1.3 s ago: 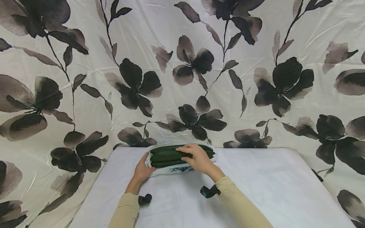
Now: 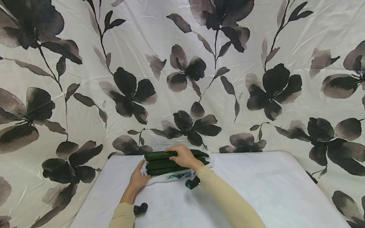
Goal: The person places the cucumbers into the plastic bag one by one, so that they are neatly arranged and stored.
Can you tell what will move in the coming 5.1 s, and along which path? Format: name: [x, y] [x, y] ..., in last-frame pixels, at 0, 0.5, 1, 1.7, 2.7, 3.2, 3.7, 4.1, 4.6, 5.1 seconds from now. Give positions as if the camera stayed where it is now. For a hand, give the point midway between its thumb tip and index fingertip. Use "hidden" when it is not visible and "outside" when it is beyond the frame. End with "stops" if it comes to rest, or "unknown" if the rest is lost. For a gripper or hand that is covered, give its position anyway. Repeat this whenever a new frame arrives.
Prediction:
right hand: [162, 154] [162, 154] [162, 155] [162, 155] [161, 155] [161, 156] [161, 155] [165, 154] [175, 151] [187, 148]

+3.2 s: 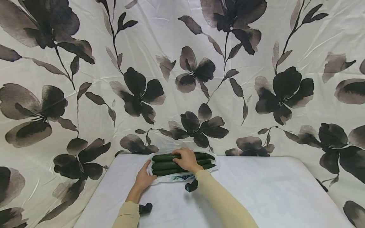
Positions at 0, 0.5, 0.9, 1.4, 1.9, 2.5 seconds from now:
right hand: [167, 156] [167, 156] [171, 154] [182, 152] [194, 149] [214, 152]

